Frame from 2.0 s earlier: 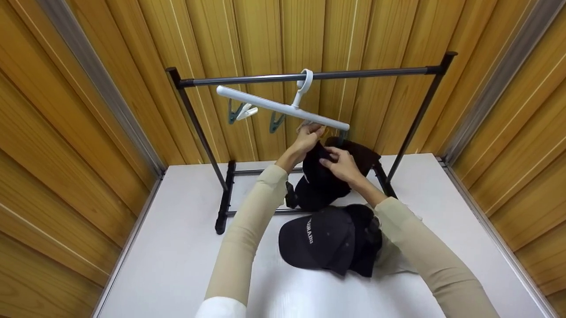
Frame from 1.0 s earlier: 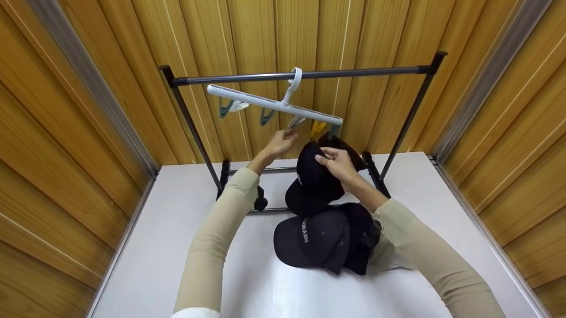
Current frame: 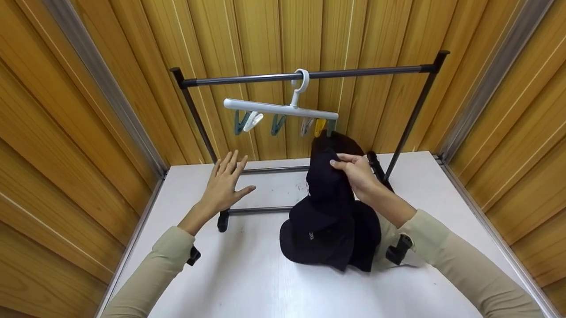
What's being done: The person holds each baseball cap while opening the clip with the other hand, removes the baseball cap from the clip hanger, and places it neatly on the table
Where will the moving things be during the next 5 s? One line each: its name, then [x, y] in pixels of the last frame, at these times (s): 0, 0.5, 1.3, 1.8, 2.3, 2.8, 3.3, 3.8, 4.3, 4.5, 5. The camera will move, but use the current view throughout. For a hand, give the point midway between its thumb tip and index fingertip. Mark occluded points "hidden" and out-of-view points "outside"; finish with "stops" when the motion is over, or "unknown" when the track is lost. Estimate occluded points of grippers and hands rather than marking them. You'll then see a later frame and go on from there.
navy baseball cap with white logo: [325, 193] [324, 206] [304, 221] [295, 230] [292, 237] [294, 240] stops
left hand: [256, 174] [234, 197] [231, 214] [232, 216] unknown
right hand: [334, 162] [335, 179] [310, 197] [304, 208] [309, 211] [318, 213] [331, 209] [355, 189] [369, 172] [370, 168] [359, 151]

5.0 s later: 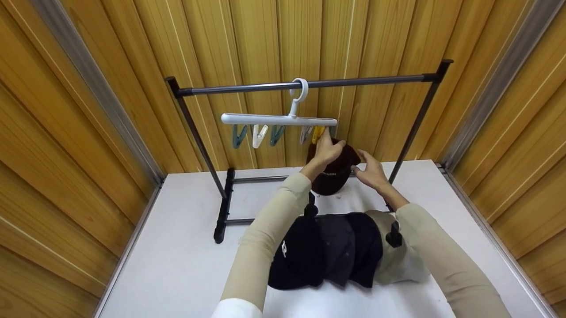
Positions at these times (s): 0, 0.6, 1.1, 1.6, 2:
brown baseball cap: [334, 168] [345, 180] [341, 185] stops
left hand: [340, 134] [348, 141] [350, 143] [351, 144] [345, 137]
right hand: [360, 161] [352, 160] [350, 163] [351, 168] [350, 173]

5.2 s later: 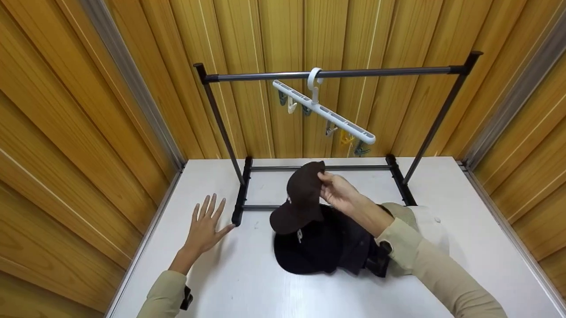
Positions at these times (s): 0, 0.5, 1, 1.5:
brown baseball cap: [300, 197] [275, 232] [282, 230] [283, 231]
right hand: [321, 176] [293, 216] [307, 213] [313, 216]

